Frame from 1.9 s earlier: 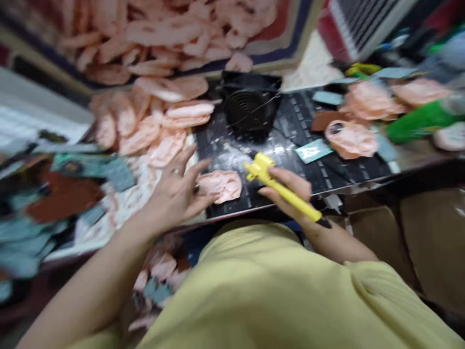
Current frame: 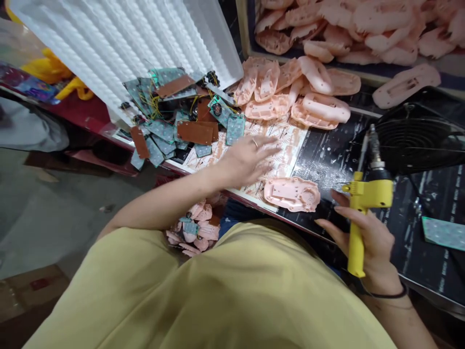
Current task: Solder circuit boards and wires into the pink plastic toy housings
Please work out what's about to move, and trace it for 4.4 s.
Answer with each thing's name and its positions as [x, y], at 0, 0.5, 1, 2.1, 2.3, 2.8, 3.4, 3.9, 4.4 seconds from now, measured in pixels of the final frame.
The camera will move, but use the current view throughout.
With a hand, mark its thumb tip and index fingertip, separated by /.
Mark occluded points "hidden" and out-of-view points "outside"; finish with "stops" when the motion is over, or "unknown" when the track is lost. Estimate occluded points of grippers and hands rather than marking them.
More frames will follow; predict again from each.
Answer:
yellow soldering gun: [361, 206] [342, 202] [339, 199] [408, 273] [377, 262] [377, 266] [369, 262] [365, 259] [390, 260]
pink plastic toy housing: [292, 194] [292, 194] [293, 193] [305, 190] stops
green and brown wired circuit board: [235, 130] [237, 132] [238, 130] [264, 193] [262, 193] hidden hidden hidden [266, 196]
left hand: [270, 169]/[279, 152] [245, 109]/[249, 110] [255, 112]/[249, 113] [299, 183]/[296, 185] [299, 181]/[296, 184] [299, 188]/[294, 187] stops
right hand: [318, 219]/[333, 209] [307, 221]/[318, 207] [304, 219]/[315, 204] [384, 267]/[418, 253] [356, 256]/[380, 254] [354, 261]/[377, 263] [351, 260]/[366, 263] [351, 260]/[362, 262] [361, 254]/[386, 245]

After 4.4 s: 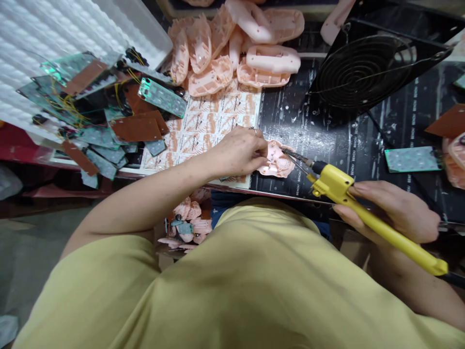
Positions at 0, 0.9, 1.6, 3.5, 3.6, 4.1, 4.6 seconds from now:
yellow soldering gun: [352, 201] [351, 193] [345, 199] [345, 179] [343, 176] [343, 179] [349, 168]
pink plastic toy housing: [269, 159] [269, 159] [269, 159] [180, 217] [184, 216] hidden hidden
pink plastic toy housing: [211, 78] [211, 78] [211, 78] [211, 78] [211, 78] [220, 73] [268, 168]
pink plastic toy housing: [200, 44] [200, 44] [200, 44] [200, 44] [200, 44] [195, 41] [236, 126]
green and brown wired circuit board: [231, 177] [232, 170] [226, 147] hidden [172, 224] hidden hidden
left hand: [263, 159]/[260, 161] [255, 141]/[253, 143] [262, 154]/[262, 157] [181, 226]/[180, 209] [187, 227]/[183, 207] [223, 91]/[221, 48] [265, 173]/[272, 133]
right hand: [329, 204]/[346, 189] [335, 189]/[352, 172] [327, 203]/[341, 200] [327, 177]/[346, 164] [327, 177]/[345, 164] [326, 180]/[339, 170] [317, 178]/[327, 165]

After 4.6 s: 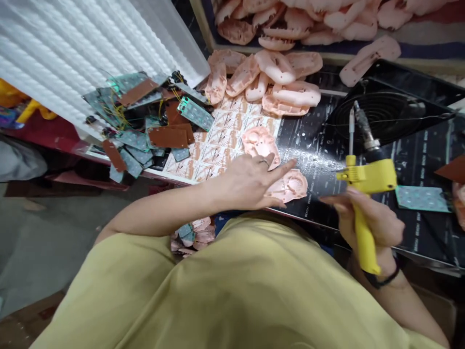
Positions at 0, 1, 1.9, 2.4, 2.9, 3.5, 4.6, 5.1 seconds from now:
yellow soldering gun: [361, 199] [321, 188] [327, 186] [327, 186] [319, 191] [326, 179] [350, 208] [353, 203]
pink plastic toy housing: [283, 187] [279, 186] [279, 185] [280, 186] [279, 185] [281, 186] [286, 200] [286, 200]
pink plastic toy housing: [260, 146] [269, 157] stops
green and brown wired circuit board: [195, 113] [195, 113] [261, 157] [262, 159] [236, 146] [233, 176] [239, 184] hidden
left hand: [280, 191]/[290, 156] [270, 157]/[277, 142] [265, 164]/[264, 140] [244, 180]/[251, 172] [228, 93]/[226, 107] [262, 154]/[261, 155] [275, 161]/[273, 162] [273, 161]/[274, 163]
right hand: [329, 203]/[340, 194] [300, 202]/[300, 190] [304, 198]/[305, 187] [304, 197]/[305, 187] [297, 203]/[298, 194] [303, 193]/[301, 183] [331, 210]/[344, 203] [339, 208]/[344, 200]

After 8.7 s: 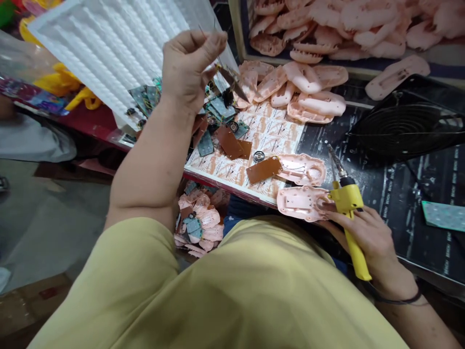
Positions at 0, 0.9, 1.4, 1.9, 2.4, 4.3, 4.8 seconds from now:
yellow soldering gun: hidden [321, 154] [369, 128] [372, 166] [375, 193] [368, 266] [375, 267]
green and brown wired circuit board: [232, 83] [284, 166] [299, 138] [314, 164] [328, 187] hidden hidden
green and brown wired circuit board: hidden hidden [295, 167] [267, 133] [263, 137] stops
left hand: [225, 30]/[231, 51] [280, 136]/[284, 140] [288, 178]/[302, 152] [266, 131]/[264, 107] [333, 159]/[335, 169] [296, 193]/[289, 192] [294, 192]/[288, 191]

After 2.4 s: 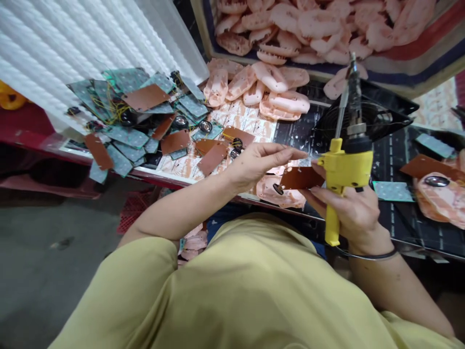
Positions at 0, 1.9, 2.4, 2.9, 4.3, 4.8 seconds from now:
yellow soldering gun: [339, 179] [341, 243] [346, 243] [371, 240] [344, 231] [354, 230]
green and brown wired circuit board: [302, 177] hidden hidden hidden [251, 195] [251, 195]
left hand: [303, 152]/[306, 161] [275, 188]/[269, 188] [273, 187]/[269, 187] [275, 187]/[268, 187] stops
right hand: [309, 194]/[305, 192] [327, 246]/[337, 244] [335, 248]/[344, 247] [358, 245]/[359, 236] [331, 239]/[343, 238] [342, 234]/[350, 234]

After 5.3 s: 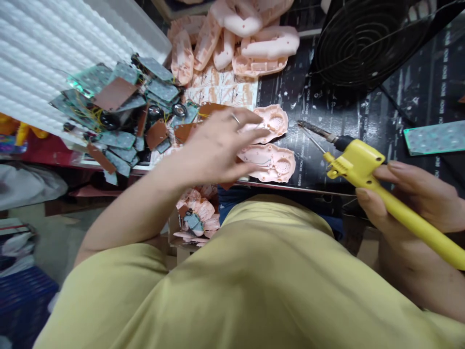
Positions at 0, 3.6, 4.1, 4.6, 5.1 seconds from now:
yellow soldering gun: [375, 184] [343, 142] [326, 147] [421, 150] [387, 138]
pink plastic toy housing: [270, 43] [273, 36] [285, 149] [333, 142] [310, 168]
pink plastic toy housing: [259, 64] [265, 52] [271, 152] [260, 135] [259, 132]
left hand: [264, 167]/[269, 135] [275, 68]/[291, 39] [269, 154]/[296, 144] [244, 143]/[270, 127] [253, 150]/[267, 144]
right hand: [351, 187]/[395, 169] [316, 153]/[309, 152] [297, 171]/[299, 161] [354, 157]/[368, 148] [348, 157]/[342, 147]

